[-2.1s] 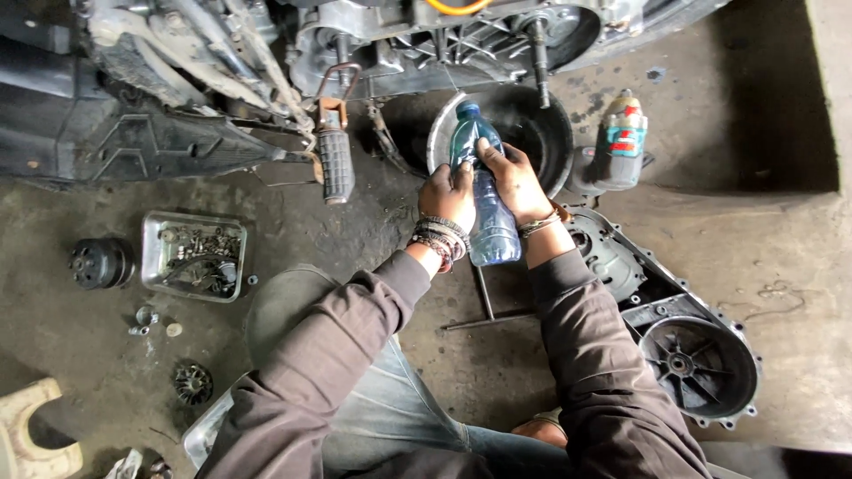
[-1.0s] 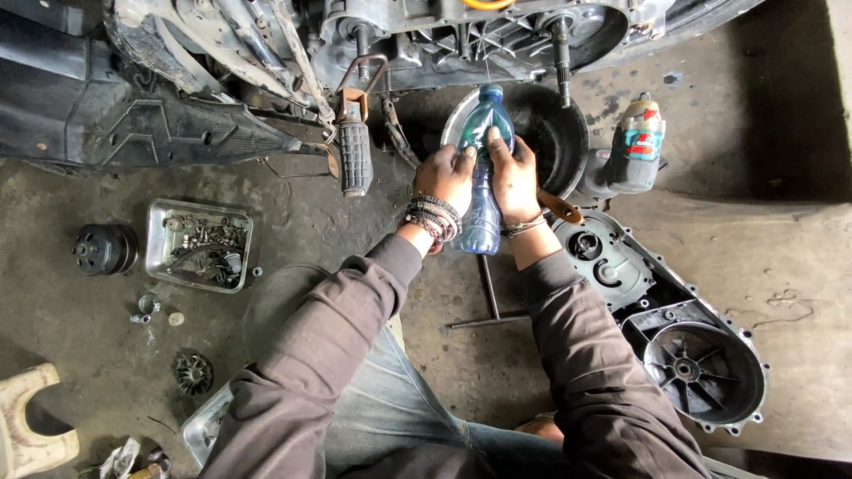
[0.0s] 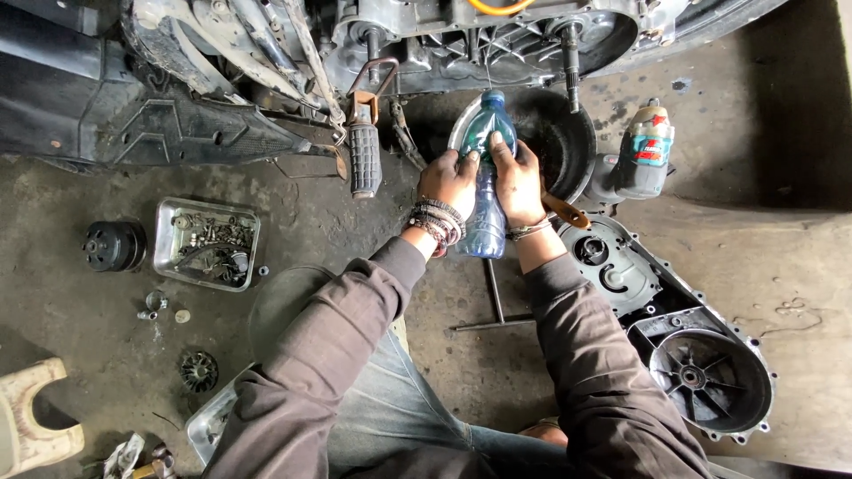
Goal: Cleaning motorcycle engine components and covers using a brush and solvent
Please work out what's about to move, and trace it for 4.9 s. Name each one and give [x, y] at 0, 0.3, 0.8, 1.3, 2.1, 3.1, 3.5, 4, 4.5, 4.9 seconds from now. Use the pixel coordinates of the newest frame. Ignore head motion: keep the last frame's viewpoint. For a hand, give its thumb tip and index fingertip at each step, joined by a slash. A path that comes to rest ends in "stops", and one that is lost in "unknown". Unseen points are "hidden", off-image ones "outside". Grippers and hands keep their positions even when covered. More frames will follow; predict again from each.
blue plastic solvent bottle: [486, 176] [483, 177] [492, 176] [504, 170] [508, 167] [507, 172] [486, 177] [441, 181] [461, 184] [473, 183]
left hand: [473, 151]/[465, 163] [469, 153]/[464, 169] [481, 153]/[473, 174] [493, 146]/[484, 167] [499, 144]/[492, 164] [501, 149]/[491, 168] [479, 155]/[471, 174] [427, 162]/[426, 173] [450, 160]/[443, 177] [461, 159]/[453, 180]
right hand: [486, 128]/[482, 147] [484, 129]/[480, 148] [493, 129]/[489, 149] [508, 126]/[506, 145] [514, 121]/[511, 139] [515, 127]/[512, 147] [492, 135]/[489, 152] [434, 134]/[432, 150] [462, 141]/[460, 156] [475, 141]/[473, 157]

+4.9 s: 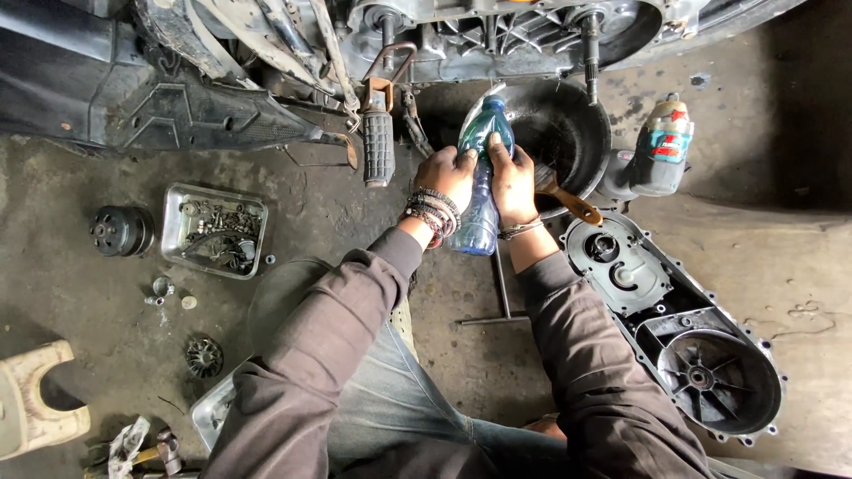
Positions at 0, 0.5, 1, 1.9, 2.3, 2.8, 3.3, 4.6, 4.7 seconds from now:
blue plastic solvent bottle: [485, 176] [445, 175] [431, 175] [459, 167] [490, 167] [538, 170] [575, 170] [541, 172] [540, 173]
left hand: [474, 151]/[464, 172] [433, 152]/[427, 165] [418, 158]/[408, 165] [450, 143]/[439, 166] [482, 143]/[472, 162] [536, 146]/[522, 160] [572, 148]/[559, 164] [536, 148]/[525, 163] [535, 147]/[523, 163]
right hand: [488, 133]/[485, 149] [438, 126]/[436, 145] [419, 123]/[416, 144] [456, 120]/[452, 139] [493, 123]/[488, 140] [553, 128]/[543, 147] [595, 124]/[581, 144] [552, 132]/[545, 150] [551, 133]/[544, 150]

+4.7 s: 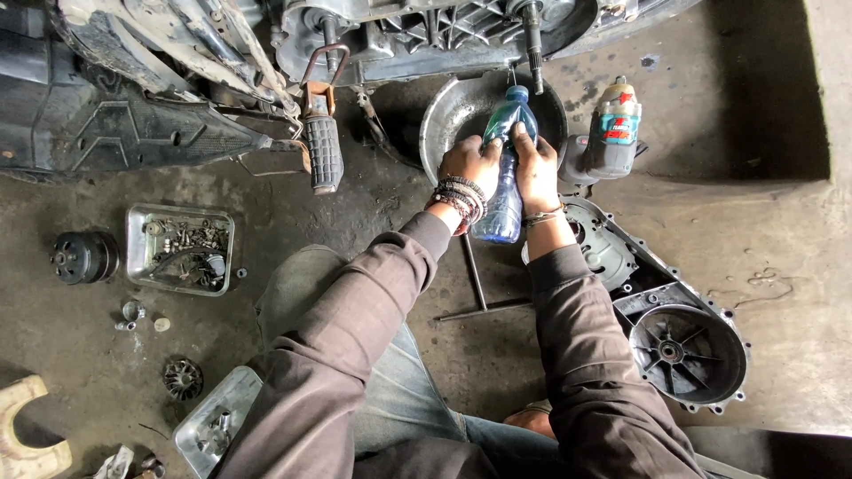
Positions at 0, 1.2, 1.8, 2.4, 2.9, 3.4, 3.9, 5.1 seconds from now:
blue plastic solvent bottle: [507, 165] [521, 163] [558, 171] [572, 170] [547, 176] [524, 170] [532, 171] [478, 157]
left hand: [498, 140]/[489, 156] [512, 131]/[506, 147] [547, 134]/[533, 156] [562, 137]/[548, 154] [533, 146]/[525, 162] [514, 141]/[508, 157] [521, 141]/[514, 156] [465, 127]/[460, 145]
right hand: [514, 124]/[509, 142] [534, 121]/[527, 135] [565, 113]/[556, 126] [572, 114]/[565, 132] [542, 120]/[538, 141] [534, 121]/[528, 136] [542, 109]/[538, 126] [484, 107]/[481, 124]

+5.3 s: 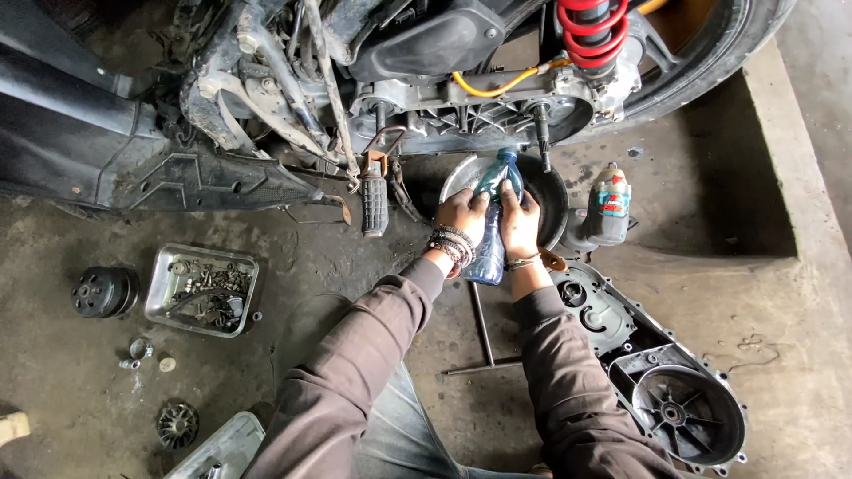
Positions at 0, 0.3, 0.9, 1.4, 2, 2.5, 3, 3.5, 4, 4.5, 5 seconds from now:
blue plastic solvent bottle: [494, 217] [491, 208] [482, 210] [469, 207] [486, 195] [486, 196] [480, 194] [468, 206] [434, 225] [408, 271] [418, 271]
left hand: [485, 191]/[477, 206] [479, 185]/[475, 198] [475, 188]/[465, 193] [457, 184]/[447, 185] [476, 175]/[468, 175] [481, 170]/[473, 187] [467, 258]/[451, 224] [464, 258]/[438, 230] [434, 283]/[406, 253] [401, 260]/[378, 238] [374, 222]/[355, 193]
right hand: [501, 179]/[497, 192] [502, 170]/[498, 184] [490, 175]/[487, 188] [477, 165]/[475, 179] [501, 158]/[495, 169] [496, 152]/[487, 164] [466, 202]/[510, 134] [443, 198]/[474, 144] [419, 251]/[429, 219] [399, 293]/[410, 259] [426, 293]/[424, 257]

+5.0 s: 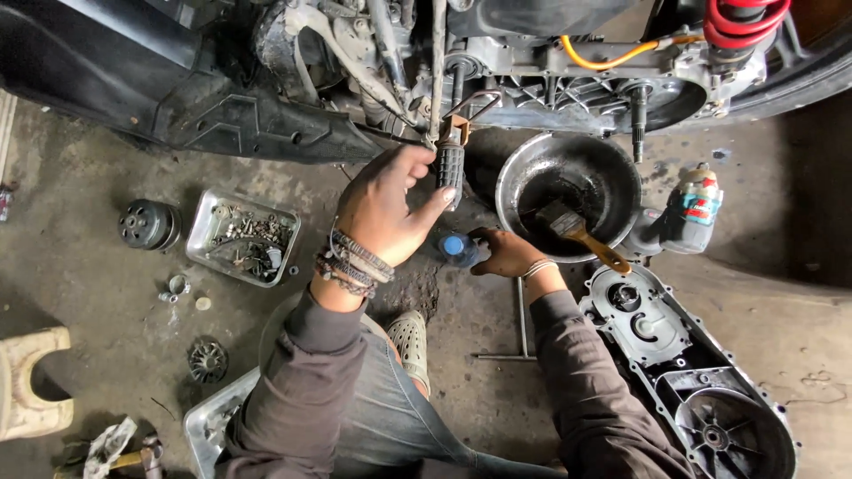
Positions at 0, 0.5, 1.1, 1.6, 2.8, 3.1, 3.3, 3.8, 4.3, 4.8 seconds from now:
left hand: [448, 194]/[429, 160] [416, 198]/[402, 168] [344, 186]/[339, 161] [351, 182]/[344, 157] [496, 199]/[494, 171] [493, 200]/[489, 172] [490, 201]/[486, 172] [492, 206]/[486, 178] [496, 211]/[491, 181] [492, 220]/[487, 189]
right hand: [469, 273]/[470, 236] [444, 229]/[453, 216] [360, 236]/[346, 208] [354, 209]/[348, 171] [510, 166]/[540, 119] [502, 172]/[530, 145] [503, 170]/[534, 122] [553, 155]/[600, 112] [577, 157]/[620, 117] [576, 155]/[615, 122]

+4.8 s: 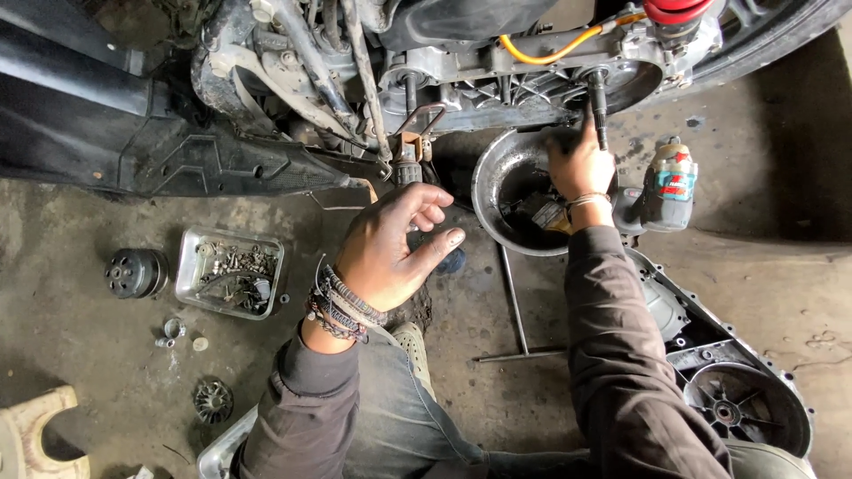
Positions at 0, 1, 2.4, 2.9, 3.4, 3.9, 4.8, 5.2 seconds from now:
blue plastic solvent bottle: [451, 261] [489, 222] [546, 190] [546, 195] [537, 201] [530, 200] [516, 202] [479, 210]
left hand: [456, 237]/[448, 205] [457, 233]/[447, 201] [472, 230]/[461, 198] stops
right hand: [550, 145]/[586, 106] [491, 197]/[503, 192] [577, 145]/[550, 164] [578, 151]/[549, 166] [569, 160]/[539, 169] [563, 162]/[532, 168] [543, 161]/[518, 165] [505, 168]/[481, 174]

